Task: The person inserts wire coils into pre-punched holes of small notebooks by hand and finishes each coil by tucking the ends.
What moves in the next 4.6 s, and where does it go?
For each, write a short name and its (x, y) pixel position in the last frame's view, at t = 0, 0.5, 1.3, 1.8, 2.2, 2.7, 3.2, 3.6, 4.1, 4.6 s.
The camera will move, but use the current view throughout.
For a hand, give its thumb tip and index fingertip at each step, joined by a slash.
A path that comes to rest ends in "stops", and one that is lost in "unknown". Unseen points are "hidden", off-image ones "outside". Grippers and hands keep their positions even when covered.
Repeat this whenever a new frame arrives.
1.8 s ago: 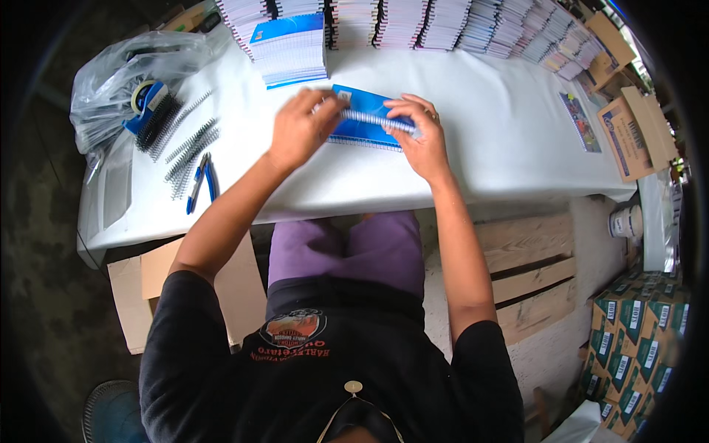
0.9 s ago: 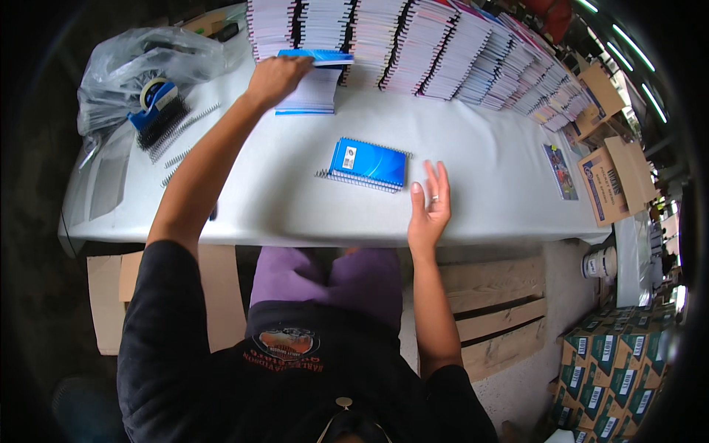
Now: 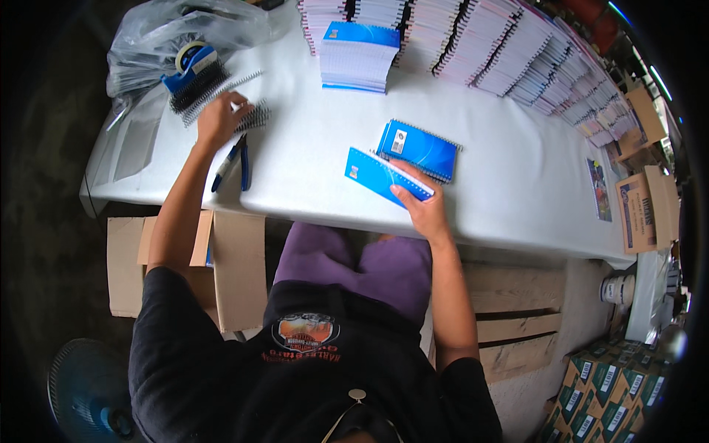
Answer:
small blue notebook: (385, 178) (385, 176) (378, 182) (362, 201) (358, 207) (361, 209) (368, 198) (373, 190) (377, 194) (420, 145)
wire spiral coil: (244, 115) (333, 145) (329, 149) (297, 149) (299, 156) (302, 158) (318, 163) (320, 157) (310, 161) (427, 128)
left hand: (252, 104)/(243, 104) (339, 148)/(331, 151) (356, 165)/(359, 116) (345, 205)/(316, 133) (358, 248)/(350, 167) (371, 207)/(348, 128) (373, 212)/(390, 196) (383, 207)/(393, 191) (379, 205)/(388, 188) (413, 174)/(417, 144)
right hand: (392, 186)/(392, 166) (392, 187)/(391, 166) (386, 192)/(386, 172) (369, 205)/(366, 187) (364, 208)/(361, 181) (349, 210)/(357, 170) (366, 197)/(385, 155) (361, 193)/(386, 155) (364, 193)/(384, 154) (458, 165)/(473, 153)

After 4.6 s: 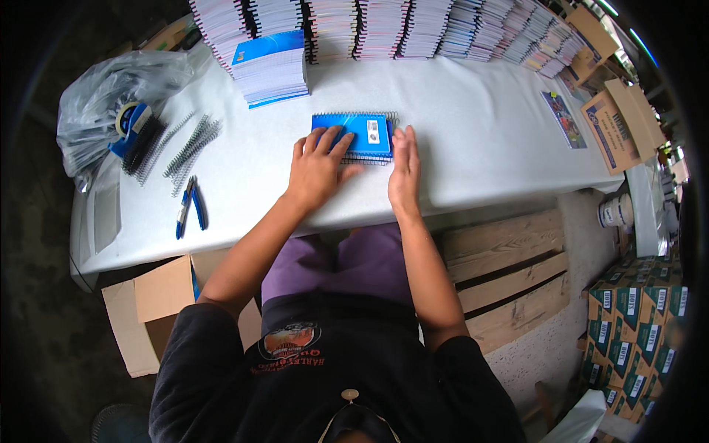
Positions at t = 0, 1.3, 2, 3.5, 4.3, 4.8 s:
small blue notebook: (269, 47) (284, 44) (326, 178) (321, 188) (304, 218) (286, 202)
wire spiral coil: hidden hidden (197, 112) (272, 168) (267, 196) (266, 186)
left hand: (354, 164)/(348, 134) (261, 67)/(263, 60) (196, 125)/(189, 116) (293, 173)/(272, 122) (307, 239)/(261, 177) (334, 263)/(322, 202)
right hand: (394, 141)/(409, 123) (416, 146)/(421, 130) (334, 182)/(330, 168) (329, 194)/(320, 177) (316, 221)/(300, 201) (310, 212)/(298, 188)

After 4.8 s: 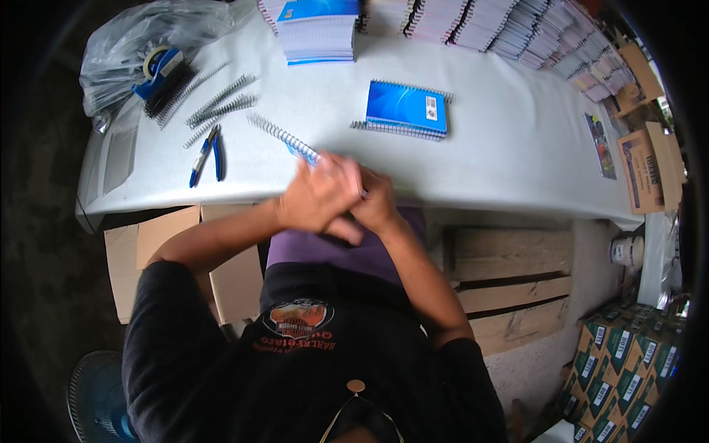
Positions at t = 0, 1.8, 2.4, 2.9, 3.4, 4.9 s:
small blue notebook: (316, 164) (409, 103) (427, 114) (435, 115) stops
small blue notebook: (319, 9) (319, 9) (319, 9) (377, 78) (369, 145) (354, 172)
small blue notebook: (401, 131) (401, 131) (420, 137) (422, 138) stops
wire spiral coil: (297, 144) (406, 122) (420, 131) stops
wire spiral coil: hidden hidden hidden hidden (244, 86) (293, 122)
left hand: (353, 237)/(355, 170) (387, 131)/(382, 98) (392, 135)/(381, 104) (339, 86)/(349, 73) (254, 91)/(246, 84) (338, 205)/(321, 134)
right hand: (339, 179)/(332, 152) (430, 137)/(437, 114) (434, 147)/(456, 128) (442, 131)/(426, 117) (379, 153)/(377, 134) (356, 179)/(351, 157)

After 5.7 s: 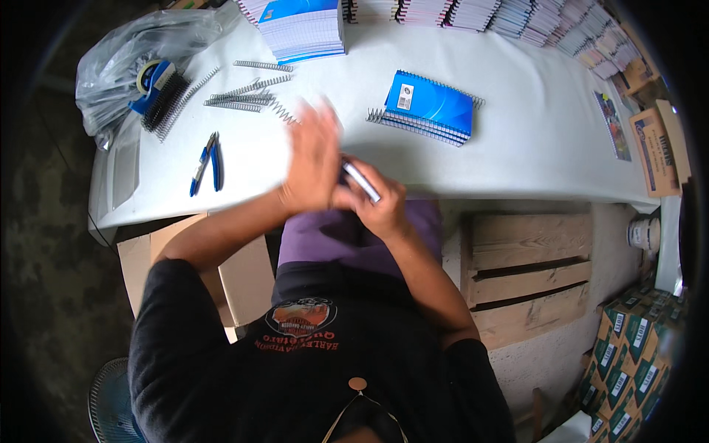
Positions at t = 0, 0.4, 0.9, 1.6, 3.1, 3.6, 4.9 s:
small blue notebook: (351, 177) (330, 167) (336, 160) (435, 58) (430, 100) stops
small blue notebook: (298, 8) (298, 8) (298, 8) (298, 8) (387, 140) (389, 141) (352, 182)
wire spiral coil: (288, 117) (316, 147) (308, 134) (442, 34) (441, 81) stops
wire spiral coil: hidden hidden hidden hidden (324, 108) (336, 112) (288, 129)
left hand: (355, 229)/(333, 146) (349, 256)/(358, 189) (367, 188)/(375, 165) (415, 92)/(419, 70) (325, 97)/(323, 100) (332, 111)/(329, 119) (335, 198)/(296, 124)
right hand: (353, 177)/(350, 152) (348, 181)/(346, 151) (349, 170)/(368, 130) (497, 116)/(502, 101) (396, 149)/(393, 128) (397, 148)/(394, 126) (358, 183)/(345, 164)

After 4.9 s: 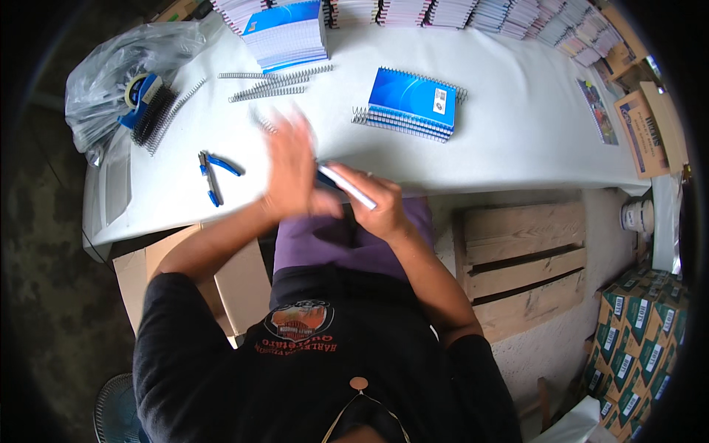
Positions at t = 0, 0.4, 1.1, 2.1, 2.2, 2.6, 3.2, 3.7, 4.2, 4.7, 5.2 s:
small blue notebook: (342, 184) (350, 186) (321, 157) (339, 168) (348, 168) (424, 97) (417, 97) stops
small blue notebook: (282, 17) (282, 17) (282, 17) (282, 17) (282, 17) (282, 17) (282, 17) (401, 130) (379, 139) (376, 141) (362, 148)
wire spiral coil: (277, 135) (302, 154) (310, 136) (289, 135) (284, 141) (416, 114) (406, 115) stops
wire spiral coil: hidden hidden hidden hidden hidden hidden (272, 90) (272, 90) (294, 89) (319, 109) (316, 117)
left hand: (326, 201)/(285, 130) (344, 184)/(302, 113) (372, 207)/(363, 142) (360, 180)/(368, 162) (363, 174)/(372, 145) (385, 107)/(390, 85) (309, 30)/(303, 6) (321, 106)/(326, 78) (299, 82)/(301, 76) (319, 106)/(318, 123) (343, 155)/(329, 89)
right hand: (348, 185)/(335, 167) (354, 181)/(350, 141) (338, 181)/(351, 128) (341, 169)/(366, 118) (348, 166)/(371, 120) (439, 128)/(447, 103) (452, 127)/(489, 105) (423, 128)/(413, 112) (389, 144)/(385, 122) (386, 150)/(383, 129) (377, 159)/(371, 134)

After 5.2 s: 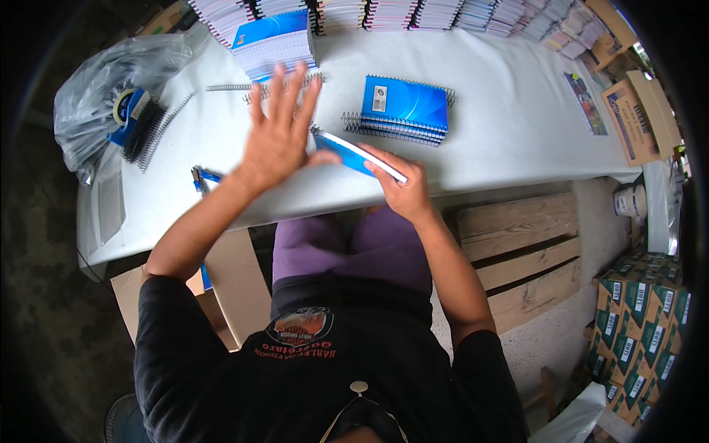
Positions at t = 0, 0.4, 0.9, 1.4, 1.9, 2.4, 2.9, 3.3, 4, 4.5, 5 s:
small blue notebook: (354, 156) (337, 177) (341, 185) (337, 193) (320, 166) (311, 161) (321, 166) (380, 101) (410, 99) stops
small blue notebook: (270, 28) (270, 28) (270, 28) (270, 28) (270, 28) (270, 28) (270, 28) (270, 28) (268, 25) (384, 148) (381, 145)
wire spiral coil: (309, 128) (286, 136) (294, 152) (280, 154) (311, 148) (299, 147) (270, 144) (403, 71) (419, 79) stops
wire spiral coil: (288, 90) (288, 90) (288, 90) (288, 90) (288, 90) (288, 90) (288, 90) (288, 90) (288, 90) (289, 84) (320, 109)
left hand: (337, 164)/(320, 99) (326, 227)/(305, 164) (346, 238)/(316, 155) (361, 246)/(342, 167) (365, 247)/(349, 167) (356, 183)/(361, 137) (347, 178)/(351, 160) (363, 101)/(314, 66) (270, 38)/(267, 20) (309, 86)/(303, 75) (316, 99)/(313, 109)
right hand: (371, 166)/(364, 142) (349, 185)/(342, 161) (348, 196)/(334, 171) (333, 195)/(323, 169) (335, 180)/(327, 159) (329, 174)/(336, 129) (328, 173)/(340, 123) (414, 121)/(430, 102) (461, 117)/(485, 101) (405, 148)/(405, 117) (389, 154)/(385, 133)

